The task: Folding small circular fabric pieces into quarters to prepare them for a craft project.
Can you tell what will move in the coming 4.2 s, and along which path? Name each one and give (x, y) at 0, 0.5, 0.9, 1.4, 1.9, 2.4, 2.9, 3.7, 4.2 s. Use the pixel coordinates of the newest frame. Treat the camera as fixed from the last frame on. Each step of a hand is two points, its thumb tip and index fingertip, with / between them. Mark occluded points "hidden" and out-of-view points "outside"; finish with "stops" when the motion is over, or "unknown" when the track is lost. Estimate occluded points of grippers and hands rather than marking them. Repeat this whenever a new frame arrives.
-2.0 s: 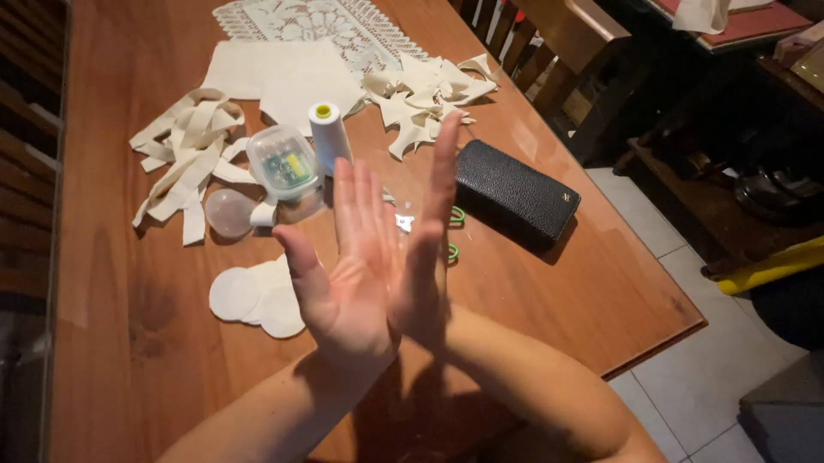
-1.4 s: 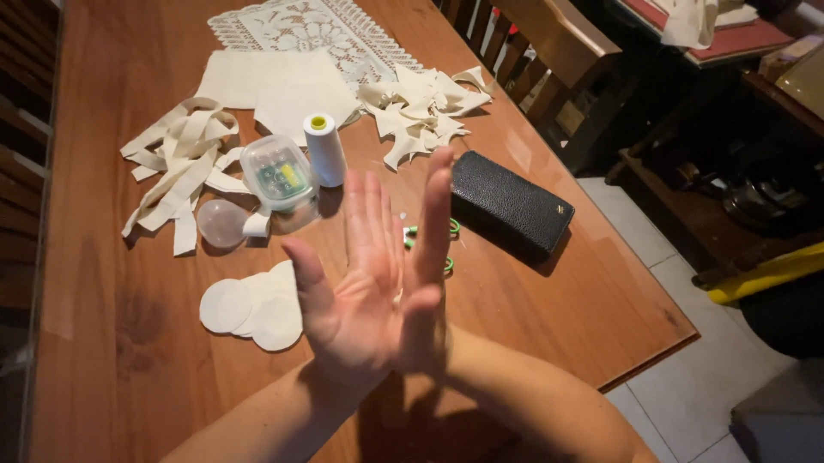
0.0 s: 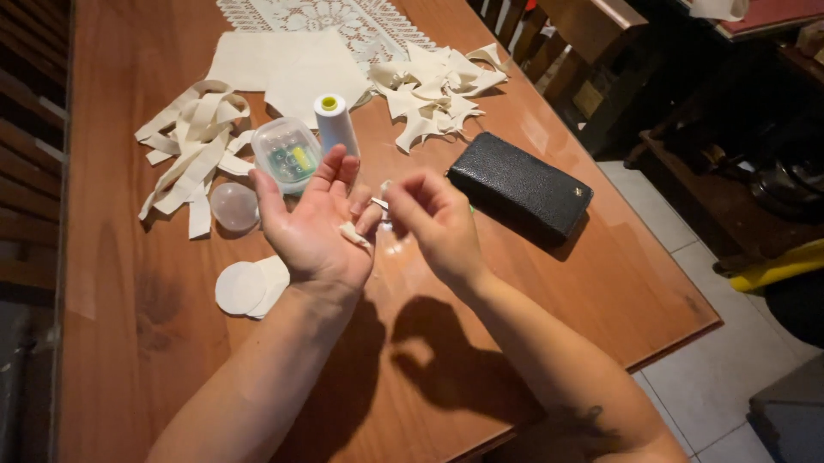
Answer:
small folded cream fabric piece: (354, 234) (393, 195) (399, 196) (416, 183) (409, 199) stops
cream fabric circle: (239, 288) (239, 288) (239, 288) (239, 288) (238, 290) (237, 291) (308, 280) (325, 292) (324, 297)
left hand: (252, 170)/(338, 152) (396, 205)/(394, 159) (397, 204)/(390, 169) (355, 171)/(363, 157) (263, 265)/(266, 256) (248, 316)/(233, 314) (295, 286)/(295, 279) (308, 298)/(349, 284) (336, 307)/(353, 294)
right hand: (387, 193)/(387, 195) (406, 201)/(399, 202) (407, 209)/(408, 202) (420, 191)/(422, 185) (434, 181)/(432, 186) (369, 270)/(362, 268) (350, 290)/(342, 247) (351, 293)/(357, 290) (349, 295)/(360, 299)

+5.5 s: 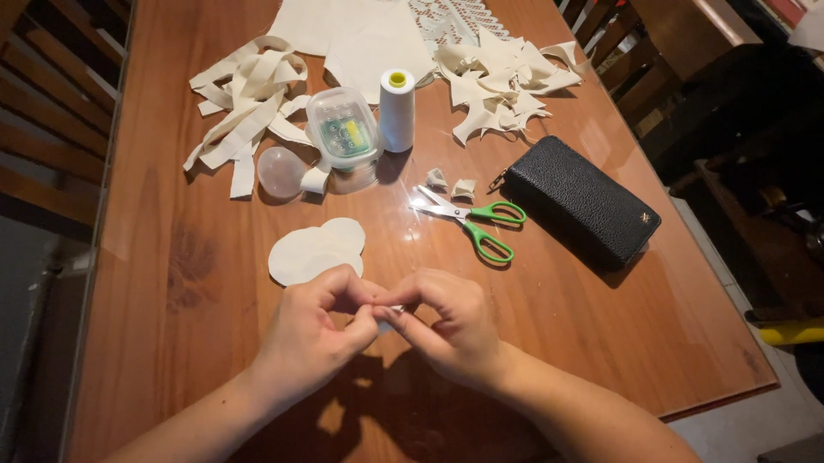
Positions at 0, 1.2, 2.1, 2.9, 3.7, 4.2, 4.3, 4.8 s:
cream fabric circle: (388, 314) (413, 281) (389, 286) (386, 271) (375, 267) (376, 274) (380, 274) (383, 275)
left hand: (374, 312)/(369, 317) (364, 274)/(382, 278) (368, 292)/(366, 298) (366, 266)/(374, 274) (367, 265)/(377, 261) (373, 269)/(385, 253) (375, 274)/(387, 255) (395, 293)/(395, 265)
right hand: (382, 311)/(384, 310) (423, 266)/(429, 266) (445, 242)/(433, 241) (416, 278)/(403, 260) (382, 300)/(395, 259) (387, 293)/(389, 292) (392, 283)/(397, 282) (403, 274)/(412, 277)

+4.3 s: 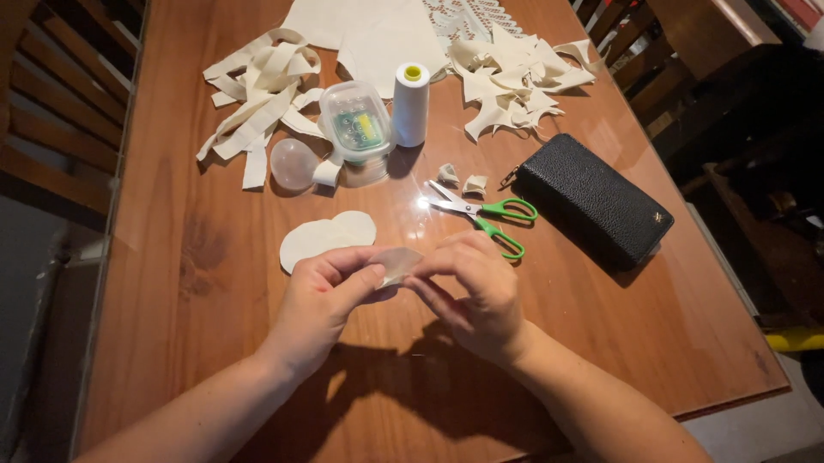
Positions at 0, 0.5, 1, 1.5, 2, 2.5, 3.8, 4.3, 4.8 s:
cream fabric circle: (394, 266) (397, 267) (392, 274) (405, 259) (410, 278) (405, 291) (413, 275) stops
left hand: (389, 266)/(400, 248) (408, 285)/(408, 259) (404, 283)/(408, 271) (392, 274)/(395, 260) (389, 288)/(389, 292) (381, 289)/(385, 292) (394, 282)/(388, 291) (395, 277)/(397, 286) (394, 270)/(406, 281)
right hand: (407, 276)/(411, 275) (418, 266)/(428, 269) (410, 272)/(417, 259) (425, 261)/(428, 268) (400, 287)/(405, 257) (414, 281)/(414, 280) (444, 264)/(431, 248) (465, 241)/(443, 239) (426, 271)/(416, 245)

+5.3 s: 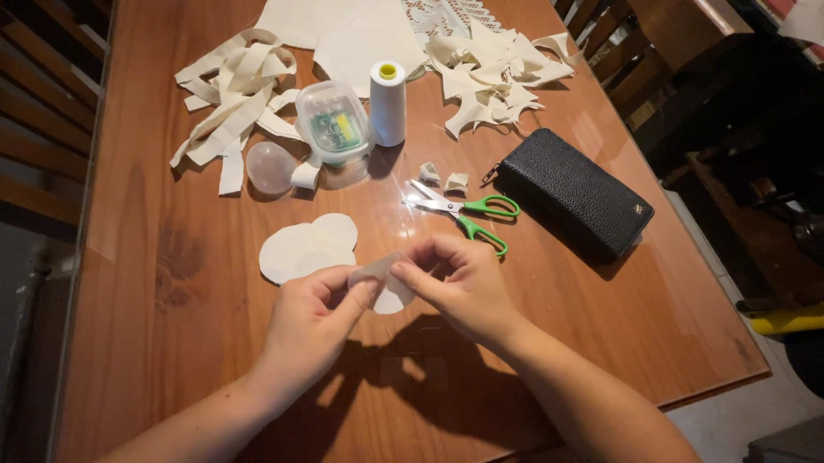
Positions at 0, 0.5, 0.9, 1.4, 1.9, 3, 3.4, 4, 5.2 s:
cream fabric circle: (384, 283) (368, 264) (377, 264) (386, 269) (382, 266) (382, 278) (379, 281) (384, 285) (386, 296)
left hand: (375, 281)/(389, 289) (351, 258)/(369, 267) (325, 280)/(361, 234) (355, 279)/(370, 268) (352, 282)/(369, 276) (356, 294)/(369, 275) (352, 287)/(368, 273) (370, 304)/(369, 299) (370, 300)/(369, 300)
right hand: (395, 266)/(401, 272) (421, 291)/(388, 244) (405, 275)/(401, 268) (408, 276)/(401, 268) (395, 279)/(395, 273) (402, 287)/(397, 282) (402, 296)/(396, 293) (403, 297)/(406, 285) (399, 304)/(408, 269)

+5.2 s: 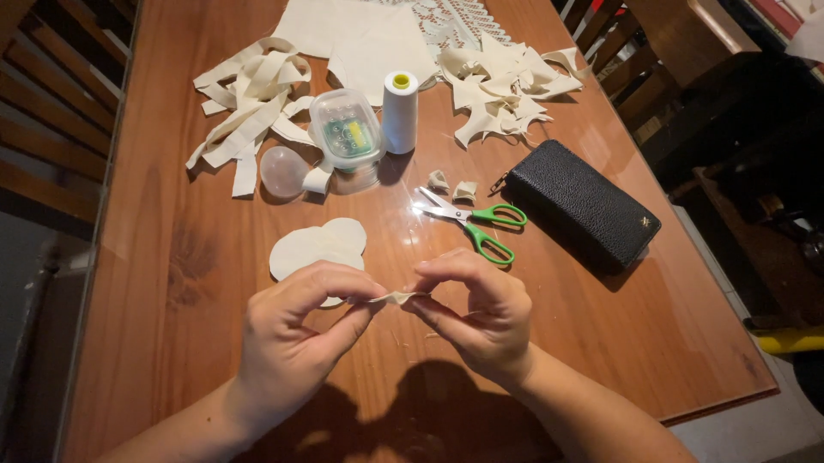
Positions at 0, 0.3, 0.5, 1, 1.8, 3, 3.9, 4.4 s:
left hand: (381, 300)/(381, 301) (378, 301)/(378, 296) (383, 306)/(383, 304) (369, 293)/(367, 278) (389, 298)/(381, 295) (380, 305)/(370, 305) (381, 308)/(375, 309) (387, 312)/(384, 313)
right hand: (408, 306)/(419, 272) (405, 299)/(408, 285) (397, 310)/(398, 298) (406, 300)/(404, 292) (398, 306)/(391, 301) (411, 302)/(416, 298) (407, 309)/(415, 303) (404, 319)/(405, 311)

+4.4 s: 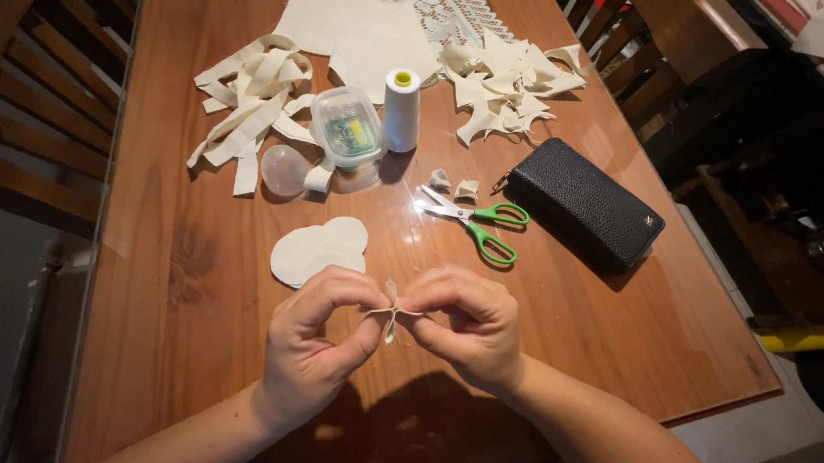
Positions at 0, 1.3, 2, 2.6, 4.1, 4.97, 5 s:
cream fabric circle: (391, 311) (397, 320) (398, 325) (383, 294) (398, 285) (398, 308) (398, 308)
left hand: (388, 312)/(385, 313) (390, 318)/(387, 319) (390, 318)/(388, 310) (392, 306)/(388, 287) (389, 307)/(374, 287) (396, 323)/(389, 311) (396, 321)/(387, 313)
right hand: (405, 319)/(406, 310) (406, 322)/(407, 313) (408, 319)/(408, 312) (400, 299)/(400, 296) (405, 298)/(412, 287) (408, 315)/(410, 299) (408, 315)/(411, 300)

